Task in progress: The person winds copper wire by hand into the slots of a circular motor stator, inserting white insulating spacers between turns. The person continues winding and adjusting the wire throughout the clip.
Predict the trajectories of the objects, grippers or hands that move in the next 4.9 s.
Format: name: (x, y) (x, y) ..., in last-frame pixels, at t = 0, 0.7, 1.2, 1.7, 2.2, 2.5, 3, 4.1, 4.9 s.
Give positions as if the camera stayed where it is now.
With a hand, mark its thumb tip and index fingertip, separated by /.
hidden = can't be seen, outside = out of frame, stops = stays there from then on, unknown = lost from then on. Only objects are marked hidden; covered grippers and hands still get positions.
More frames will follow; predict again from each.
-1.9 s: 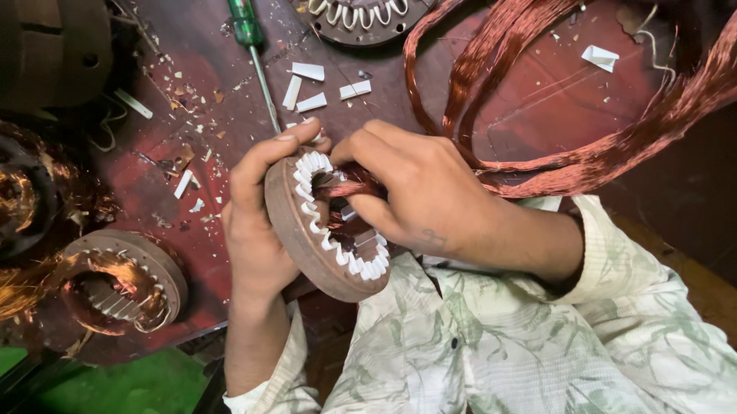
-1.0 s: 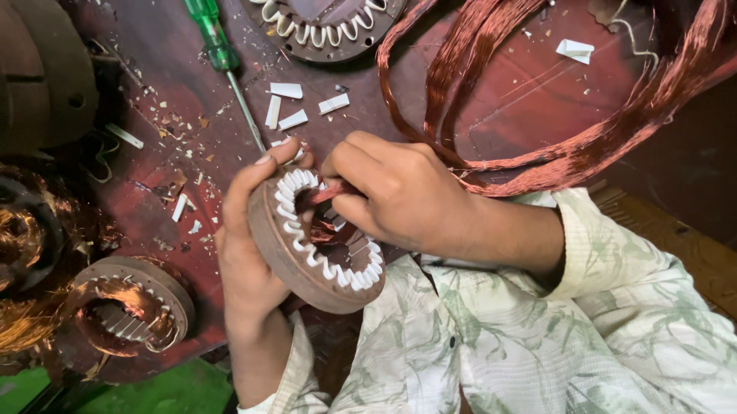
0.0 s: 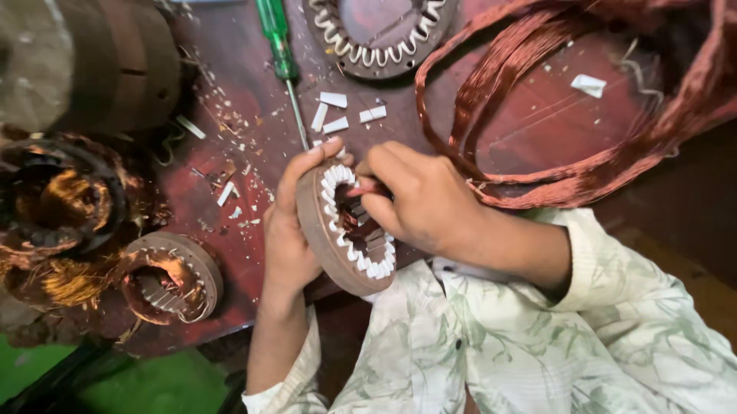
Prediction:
stator ring with white slot liners: (346, 227) (341, 231) (354, 231) (328, 226) (329, 243) (328, 238) (328, 247) (327, 246) (320, 243)
small copper wire coil: (355, 198) (357, 225) (382, 231) (359, 232) (362, 241) (357, 243) (345, 263) (354, 234) (347, 237)
left hand: (355, 202)/(319, 142) (345, 228)/(325, 220) (335, 222)/(324, 210) (327, 221)/(321, 203) (324, 230)/(313, 216) (319, 235)/(307, 217) (323, 236)/(313, 218) (328, 236)/(317, 216) (326, 226)/(313, 214)
right hand: (365, 191)/(369, 175) (368, 218)/(344, 196) (374, 214)/(358, 199) (361, 208)/(354, 196) (359, 219)/(354, 209) (355, 219)/(348, 209) (341, 244)/(332, 231) (366, 225)/(353, 201) (349, 240)/(335, 216)

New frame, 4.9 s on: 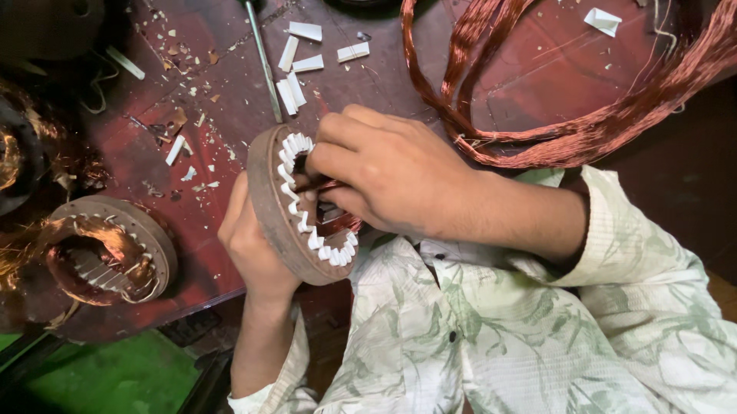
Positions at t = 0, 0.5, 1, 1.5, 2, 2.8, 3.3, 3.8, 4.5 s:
stator ring with white slot liners: (302, 205) (306, 213) (305, 204) (303, 197) (300, 198) (304, 201) (302, 203) (286, 207) (304, 203)
small copper wire coil: (334, 198) (333, 209) (332, 219) (340, 191) (337, 190) (339, 190) (343, 193) (324, 187) (325, 206)
left hand: (309, 186)/(295, 171) (306, 199)/(295, 181) (303, 196)/(295, 175) (312, 196)/(304, 169) (313, 191)/(298, 167) (310, 194)/(287, 172) (305, 189)/(288, 169) (299, 202)/(286, 179) (309, 188)/(290, 163)
right hand: (335, 201)/(320, 172) (330, 210)/(331, 182) (341, 212)/(335, 180) (350, 189)/(355, 158) (348, 183)/(344, 155) (345, 184)/(346, 154) (342, 185)/(342, 162) (337, 187)/(337, 158) (334, 187)/(325, 166)

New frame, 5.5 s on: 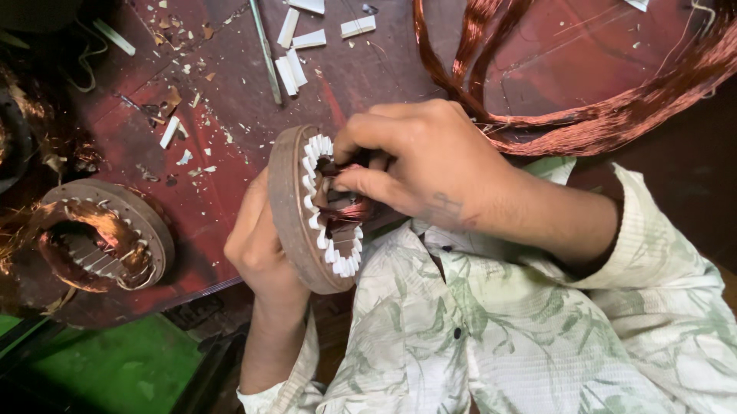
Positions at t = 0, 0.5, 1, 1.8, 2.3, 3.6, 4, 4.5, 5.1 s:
stator ring with white slot liners: (316, 209) (319, 212) (325, 212) (312, 215) (316, 232) (325, 245) (345, 238) (337, 233) (318, 236)
small copper wire coil: (346, 207) (355, 207) (355, 208) (346, 213) (344, 221) (345, 222) (356, 210) (358, 218) (344, 224)
left hand: (321, 194)/(303, 163) (329, 191)/(317, 168) (319, 191)/(298, 167) (317, 193)/(288, 179) (331, 186)/(276, 158) (333, 207)/(290, 156) (322, 202)/(299, 164) (319, 205)/(294, 157) (319, 213)/(260, 193)
right hand: (347, 186)/(354, 156) (359, 178)/(357, 151) (361, 174)/(358, 159) (346, 176)/(353, 162) (344, 189)/(342, 177) (334, 202)/(327, 161) (365, 185)/(336, 159) (356, 180)/(352, 166) (342, 258)/(327, 202)

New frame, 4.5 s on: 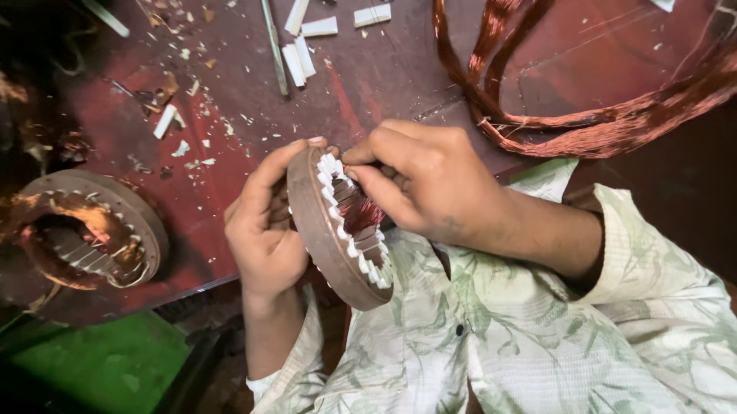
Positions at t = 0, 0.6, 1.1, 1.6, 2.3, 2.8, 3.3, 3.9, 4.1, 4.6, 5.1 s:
stator ring with white slot liners: (340, 227) (319, 230) (325, 227) (328, 219) (323, 212) (317, 203) (318, 208) (318, 204) (322, 222) (318, 231) (322, 235)
small copper wire coil: (363, 212) (348, 217) (355, 218) (357, 201) (354, 208) (349, 208) (348, 208) (351, 205) (352, 213) (343, 217) (341, 205)
left hand: (321, 197)/(297, 146) (322, 205)/(260, 184) (337, 208)/(299, 191) (329, 196)/(302, 177) (332, 191)/(307, 169) (320, 179)/(297, 167) (310, 181)/(291, 169) (326, 188)/(296, 162) (345, 172)/(299, 121) (333, 200)/(294, 132) (317, 200)/(275, 157)
right hand: (361, 172)/(358, 158) (345, 252)/(331, 195) (361, 247)/(345, 191) (371, 184)/(375, 161) (359, 176)/(358, 164) (357, 169)/(359, 160) (351, 183)/(353, 168) (357, 163)/(363, 156) (353, 181)/(353, 164) (352, 187)/(357, 179) (326, 194)/(319, 157)

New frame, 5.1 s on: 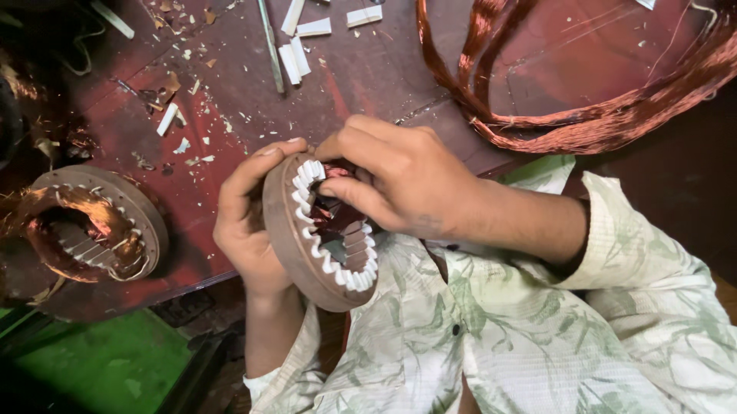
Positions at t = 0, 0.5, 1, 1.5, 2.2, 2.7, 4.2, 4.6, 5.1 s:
stator ring with white slot liners: (320, 231) (325, 227) (321, 223) (318, 225) (336, 237) (336, 242) (306, 228) (282, 223) (299, 226)
left hand: (315, 197)/(275, 155) (314, 200)/(274, 161) (313, 199)/(274, 157) (312, 196)/(275, 156) (317, 209)/(280, 179) (320, 211)/(279, 179) (311, 190)/(270, 134) (280, 174)/(250, 122) (318, 181)/(289, 114)
right hand: (324, 190)/(317, 154) (354, 164)/(349, 149) (340, 165)/(361, 154) (339, 176)/(345, 158) (343, 195)/(340, 177) (344, 189)/(343, 183) (330, 171)/(347, 150) (370, 68)/(343, 23) (367, 94)/(346, 48)

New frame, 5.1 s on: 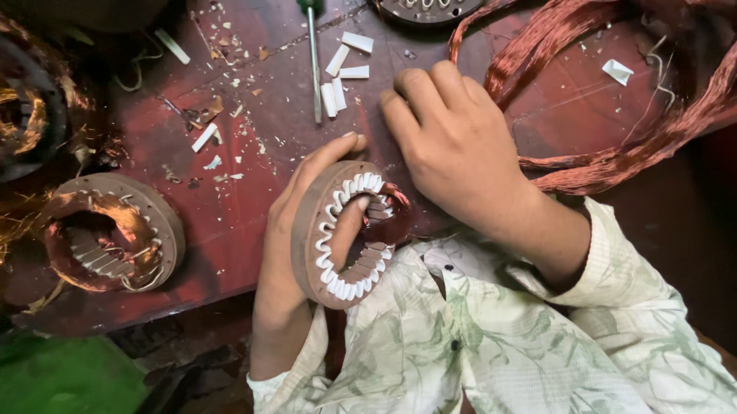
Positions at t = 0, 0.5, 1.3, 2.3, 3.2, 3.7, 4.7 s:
stator ring with white slot liners: (342, 235) (346, 240) (354, 222) (359, 226) (362, 228) (400, 213) (392, 213)
small copper wire coil: (389, 215) (383, 214) (384, 206) (383, 214) (390, 219) (373, 228) (356, 221)
white insulating spacer: hidden hidden (400, 192) (372, 177) (367, 188) hidden hidden
left hand: (359, 198)/(349, 138) (366, 214)/(338, 147) (353, 183)/(335, 132) (359, 185)/(339, 141) (362, 191)/(349, 139) (342, 204)/(344, 149) (340, 186)/(333, 148)
right hand: (404, 130)/(393, 93) (417, 167)/(423, 151) (412, 192)/(416, 178) (384, 191)/(384, 174) (378, 192)/(387, 173) (411, 186)/(396, 146) (392, 173)/(389, 142)

